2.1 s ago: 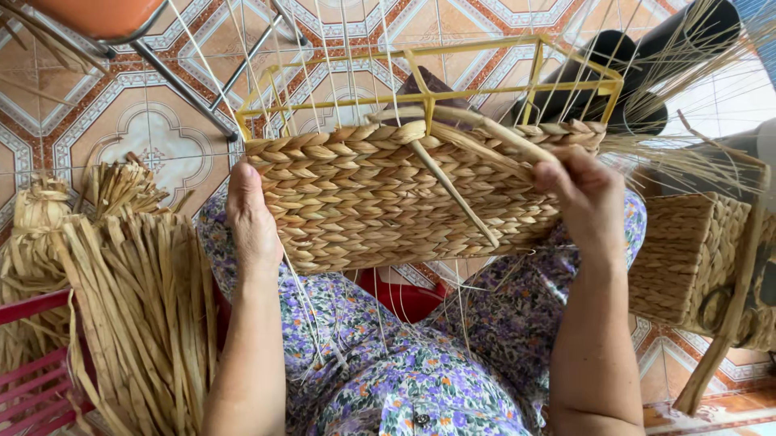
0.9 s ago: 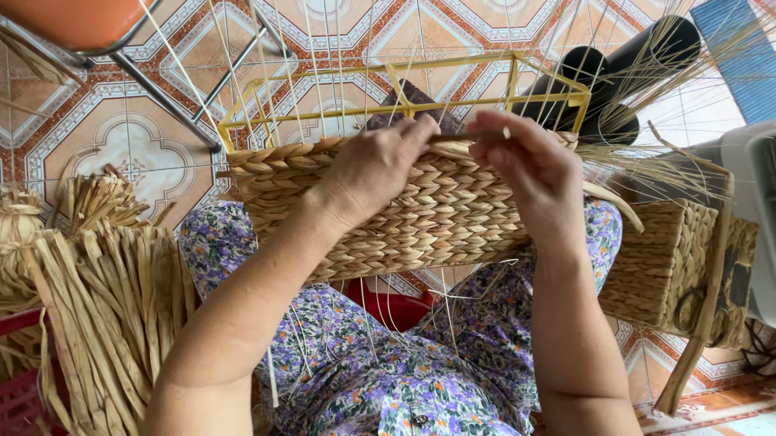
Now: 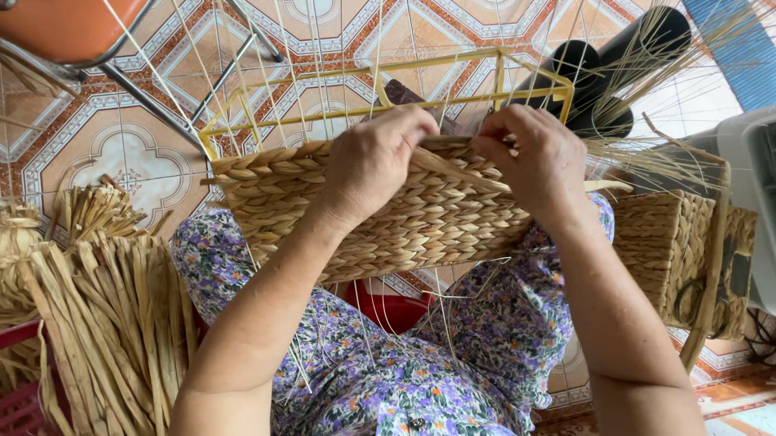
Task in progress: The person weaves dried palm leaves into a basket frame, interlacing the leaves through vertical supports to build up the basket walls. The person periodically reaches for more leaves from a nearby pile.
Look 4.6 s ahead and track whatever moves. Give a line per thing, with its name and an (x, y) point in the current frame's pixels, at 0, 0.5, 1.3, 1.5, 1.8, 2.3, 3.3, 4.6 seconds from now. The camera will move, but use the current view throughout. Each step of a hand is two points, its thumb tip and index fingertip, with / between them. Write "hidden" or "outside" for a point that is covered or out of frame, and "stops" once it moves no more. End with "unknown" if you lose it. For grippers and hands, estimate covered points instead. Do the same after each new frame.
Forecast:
woven basket on yellow wire frame: (388, 188) (389, 188) (383, 183) (381, 180) (377, 185) (382, 184) (375, 183) (375, 154)
long dried palm leaf strip: (533, 184) (532, 151) (581, 178) (542, 51) (566, 103) (545, 131) (478, 177) (470, 223)
short dried palm leaf strip: (451, 142) (457, 147) (461, 159) (463, 157) (469, 162) (462, 159) (471, 127) hidden
left hand: (421, 126)/(426, 122) (442, 138)/(438, 132) (436, 118)/(428, 121) (440, 125)/(435, 121) (445, 139)/(452, 129) (440, 124)/(434, 115) (455, 127)/(459, 121) (105, 336)/(98, 340)
right hand: (476, 140)/(492, 131) (485, 161)/(490, 148) (564, 116)/(514, 105) (565, 121)/(567, 63) (512, 141)/(530, 121) (491, 176)/(500, 157) (484, 134)/(495, 120) (508, 263)/(492, 240)

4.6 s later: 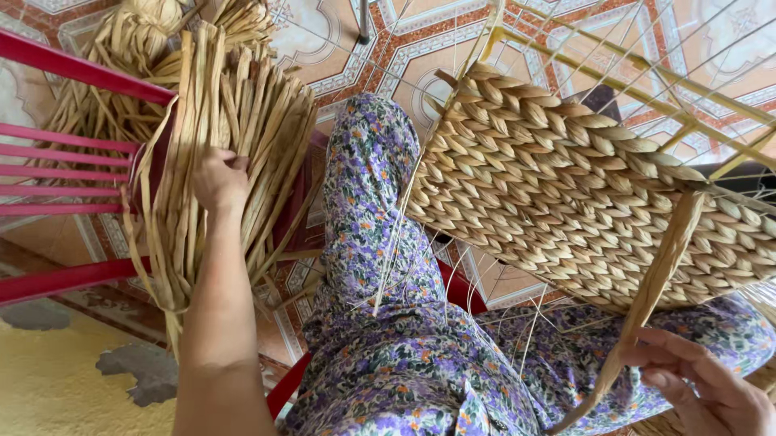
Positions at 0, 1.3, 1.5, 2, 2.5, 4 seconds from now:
woven basket on yellow wire frame: (594, 182) (561, 217) (556, 215) (559, 215) (559, 215) (545, 218)
long dried palm leaf strip: (643, 309) (699, 396) (712, 400) (723, 403) (720, 405) (741, 430)
long dried palm leaf strip: (218, 133) outside outside outside outside outside
left hand: (241, 161)/(233, 160) (735, 270)/(769, 251) (739, 260)/(772, 251) (717, 269)/(739, 270) (736, 255)/(753, 252) (752, 279)/(757, 274)
right hand: (663, 374)/(654, 340) outside outside (766, 279)/outside (739, 266)/(773, 263) outside

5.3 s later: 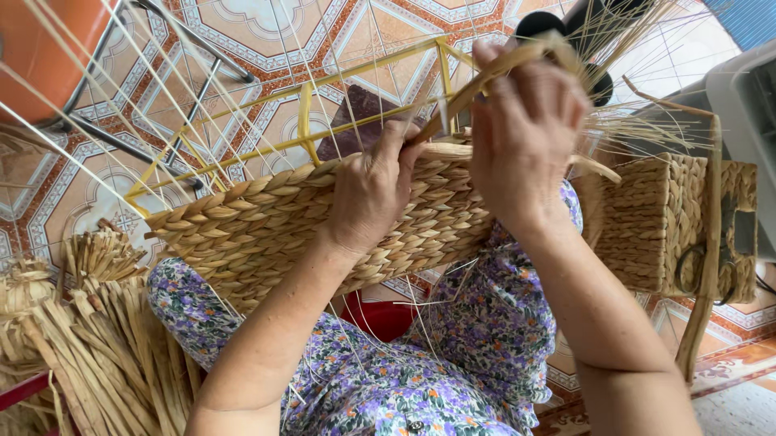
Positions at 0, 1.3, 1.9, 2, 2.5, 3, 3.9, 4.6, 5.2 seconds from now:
long dried palm leaf strip: (521, 55) (509, 226) (625, 110) (492, 79) (541, 92) (473, 157) (603, 138) (521, 175) (523, 212)
long dried palm leaf strip: (570, 160) (555, 145) (484, 144) (467, 148) (487, 151) (548, 138) (609, 70) (637, 122) (549, 153)
left hand: (416, 142)/(412, 133) (422, 128)/(430, 126) (446, 141)/(443, 135) (437, 134)/(433, 132) (441, 126)/(433, 124) (436, 128)/(442, 121) (450, 130)/(448, 122) (454, 116)/(447, 117) (469, 133)/(475, 121)
right hand: (488, 99)/(490, 62) (537, 138)/(539, 133) (492, 147)/(492, 142) (471, 147)/(471, 137) (476, 142)/(470, 134) (506, 131)/(523, 123) (483, 117)/(483, 117) (599, 119)/(583, 128) (514, 153)/(514, 121)

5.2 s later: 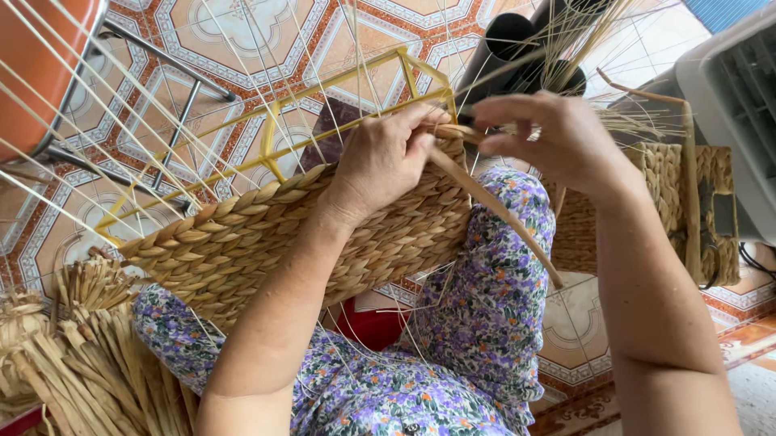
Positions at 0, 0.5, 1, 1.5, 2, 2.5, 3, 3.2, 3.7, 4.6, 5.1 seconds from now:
long dried palm leaf strip: (500, 208) (508, 209) (467, 137) (506, 108) (440, 125) (474, 70) (538, 64) (563, 52) (462, 43) (479, 52) (507, 54)
long dried palm leaf strip: (521, 145) (535, 132) (498, 122) (493, 139) (474, 151) (475, 142) (464, 150) (467, 150) (470, 151) (533, 77) (385, 90)
left hand: (438, 134)/(443, 120) (407, 133)/(400, 110) (446, 132)/(444, 123) (464, 152)/(449, 146) (443, 142)/(429, 116) (420, 128)/(414, 110) (441, 94)/(452, 68) (461, 113)/(476, 116) (465, 116)/(481, 103) (425, 118)/(417, 95) (424, 118)/(392, 131)
right hand: (486, 149)/(483, 116) (498, 150)/(505, 136) (474, 121)/(484, 120) (489, 100)/(510, 89) (472, 94)/(459, 80) (492, 60)/(483, 55) (541, 43)/(525, 35) (568, 38)/(546, 30) (513, 88)/(504, 64) (439, 109)/(436, 95) (448, 139)/(431, 117)

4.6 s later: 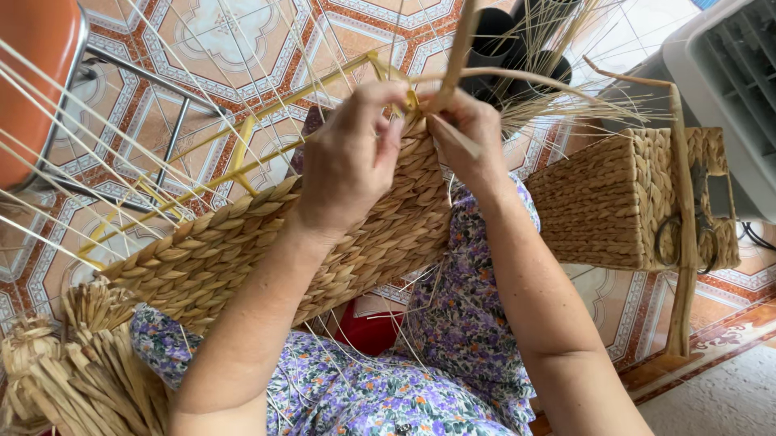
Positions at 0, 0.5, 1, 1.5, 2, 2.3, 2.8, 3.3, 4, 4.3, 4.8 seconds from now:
long dried palm leaf strip: (458, 55) (485, 54) (492, 54) (503, 57) (497, 64) (523, 56) (529, 85) (515, 100) (518, 127) (366, 162) (359, 194)
long dried palm leaf strip: (509, 75) (366, 96) (404, 124) (406, 119) (408, 122) (368, 177) (293, 292) (305, 298) (339, 332) (350, 331) (332, 324)
left hand: (404, 120)/(394, 99) (406, 121)/(376, 135) (408, 139)/(399, 135) (407, 135)/(396, 138) (395, 155)/(391, 143) (359, 213)/(351, 174) (339, 234)/(336, 254) (388, 125)/(390, 108) (419, 135)/(411, 118) (420, 120)/(419, 100) (385, 166)/(392, 150)
right hand: (424, 112)/(420, 98) (434, 141)/(416, 120) (448, 117)/(436, 89) (459, 98)/(449, 88) (458, 93)/(452, 91) (454, 99)/(450, 88) (447, 114)/(446, 103) (436, 112)/(430, 89) (425, 120)/(422, 102) (434, 131)/(433, 110) (454, 114)/(447, 134)

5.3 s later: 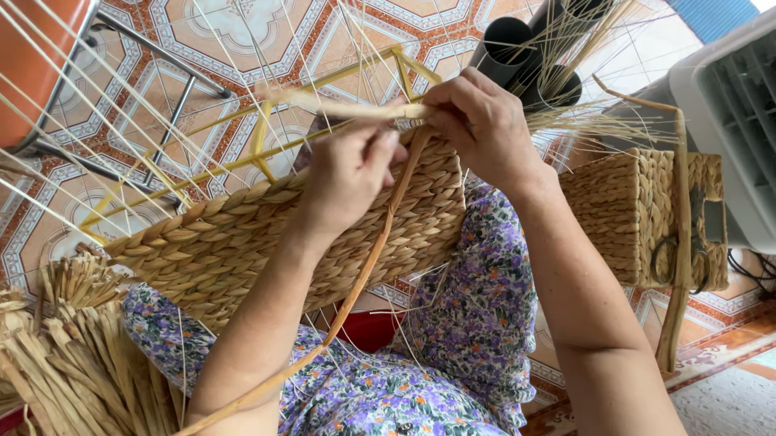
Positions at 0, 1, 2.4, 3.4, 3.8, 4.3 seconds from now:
long dried palm leaf strip: (352, 109) (408, 119) (385, 130) (358, 97) (348, 144) (349, 137)
long dried palm leaf strip: (339, 321) (313, 310) (233, 226) (220, 299) (326, 212) (139, 193)
left hand: (392, 133)/(406, 108) (387, 161)/(399, 130) (372, 168)/(358, 129) (394, 131)/(390, 130) (341, 158)/(325, 135) (342, 153)/(334, 134)
right hand: (430, 110)/(433, 100) (452, 92)/(451, 86) (403, 97)/(409, 89) (398, 110)/(402, 106) (392, 106)/(397, 100) (374, 134)/(372, 121)

